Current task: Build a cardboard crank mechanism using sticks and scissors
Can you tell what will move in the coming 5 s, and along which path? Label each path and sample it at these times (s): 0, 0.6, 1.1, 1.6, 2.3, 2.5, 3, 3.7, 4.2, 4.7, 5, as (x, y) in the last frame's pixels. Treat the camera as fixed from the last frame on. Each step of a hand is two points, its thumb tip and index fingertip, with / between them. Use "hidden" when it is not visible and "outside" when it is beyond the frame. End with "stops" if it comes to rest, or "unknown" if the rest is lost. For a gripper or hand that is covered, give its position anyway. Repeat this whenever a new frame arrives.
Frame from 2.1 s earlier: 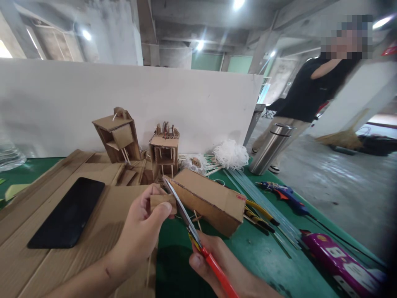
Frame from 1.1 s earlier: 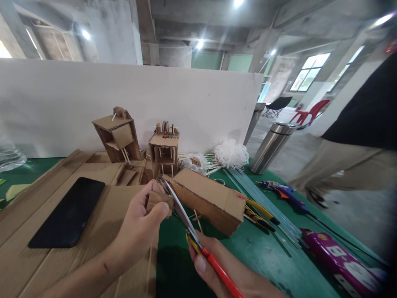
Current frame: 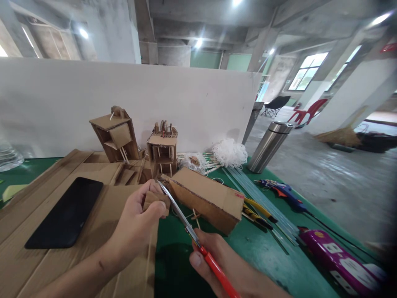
scissors with red and yellow handles: (194, 237) (196, 237) (196, 236) (195, 236) (195, 236) (196, 236) (195, 239) (194, 239) (201, 226) (210, 213) (210, 218)
small cardboard piece: (157, 201) (158, 198) (161, 199) (161, 199) (156, 198) (155, 197) (155, 198) (153, 197) (156, 198) (177, 203) (180, 202)
left hand: (163, 205)/(160, 204) (164, 203)/(160, 203) (169, 200)/(153, 207) (170, 201)/(152, 205) (164, 201)/(161, 202) (160, 201)/(157, 201) (162, 207)/(153, 203) (161, 205)/(152, 203) (163, 208)/(155, 205) (178, 207)/(184, 190) (181, 208)/(187, 191)
right hand: (190, 254)/(200, 263) (191, 252)/(203, 263) (193, 256)/(199, 263) (190, 253)/(199, 262) (187, 252)/(202, 260) (189, 256)/(202, 261) (190, 264)/(201, 266) (187, 261)/(202, 264) (193, 236)/(205, 251) (207, 223)/(194, 237) (206, 231)/(190, 233)

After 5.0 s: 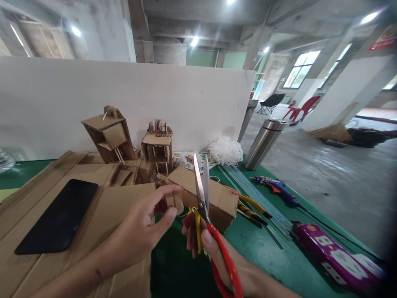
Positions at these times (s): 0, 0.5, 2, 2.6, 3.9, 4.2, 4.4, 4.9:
scissors with red and yellow handles: (204, 216) (195, 235) (190, 235) stops
small cardboard piece: (174, 201) (164, 192) (160, 190) stops
left hand: (175, 207)/(181, 190) (167, 200)/(169, 176) (167, 198)/(159, 186) (165, 199)/(155, 188) (165, 197)/(155, 184) stops
right hand: (200, 230)/(185, 232) (194, 290)/(174, 243) (192, 263)/(186, 265) (191, 263)/(191, 264) (188, 252)/(194, 263) (189, 258)/(184, 260) (190, 254)/(187, 262) (189, 256)/(186, 257)

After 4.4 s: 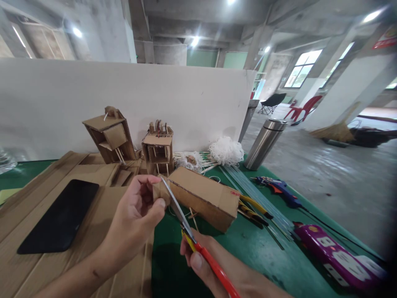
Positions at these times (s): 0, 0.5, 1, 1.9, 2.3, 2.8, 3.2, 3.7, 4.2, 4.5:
right hand: (190, 254)/(188, 263) (190, 256)/(187, 258) (191, 251)/(196, 259) (189, 253)/(194, 259) (188, 257)/(188, 256) (191, 253)/(192, 261) (190, 255)/(193, 263) (187, 252)/(198, 260) (187, 249)/(202, 258) (189, 249)/(204, 258)

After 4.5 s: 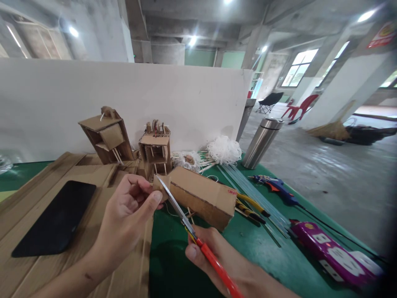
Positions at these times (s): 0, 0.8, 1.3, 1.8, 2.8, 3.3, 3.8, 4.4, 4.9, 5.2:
left hand: (161, 192)/(150, 190) (165, 194)/(154, 184) (165, 193)/(152, 181) (161, 191)/(158, 177) (164, 192)/(161, 171) (164, 193)/(164, 171) (162, 194)/(165, 171) (162, 197)/(168, 174) (159, 199)/(168, 177) (158, 201)/(168, 180)
right hand: (185, 248)/(201, 257) (183, 250)/(194, 260) (185, 245)/(197, 256) (186, 242)/(200, 256) (186, 245)/(202, 255) (186, 245)/(201, 257) (185, 250)/(203, 255) (184, 252)/(203, 257) (183, 257)/(201, 256) (184, 253)/(201, 258)

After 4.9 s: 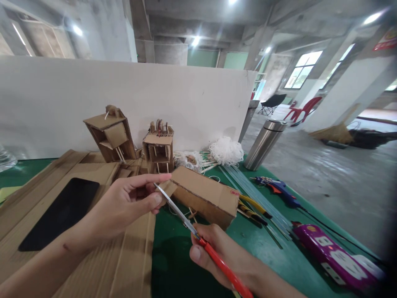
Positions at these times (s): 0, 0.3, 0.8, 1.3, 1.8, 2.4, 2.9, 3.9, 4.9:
left hand: (163, 197)/(172, 176) (163, 199)/(172, 179) (170, 196)/(168, 180) (168, 196)/(170, 180) (166, 195)/(172, 179) (165, 192)/(170, 173) (166, 195)/(174, 178) (168, 195)/(164, 172) (167, 193)/(153, 186)
right hand: (187, 255)/(204, 255) (188, 251)/(204, 257) (192, 248)/(202, 259) (188, 247)/(206, 256) (186, 253)/(204, 257) (190, 247)/(210, 256) (189, 249)/(205, 256) (191, 243)/(209, 256) (191, 245)/(211, 255)

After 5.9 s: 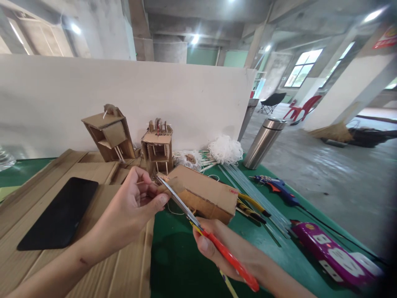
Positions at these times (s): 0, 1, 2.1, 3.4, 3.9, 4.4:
scissors with red and yellow handles: (197, 223) (200, 229) (198, 227) (202, 223) (207, 213) (234, 200)
small cardboard piece: (167, 187) (173, 189) (168, 186) (162, 194) (163, 199) (161, 188)
left hand: (168, 194)/(149, 187) (171, 198)/(156, 189) (164, 190)/(156, 187) (156, 187)/(157, 186) (158, 193)/(164, 193) (161, 194)/(163, 188)
right hand: (196, 242)/(207, 250) (191, 243)/(211, 250) (192, 244)/(205, 245) (190, 235)/(214, 246) (203, 223)/(211, 244) (213, 204)/(218, 219)

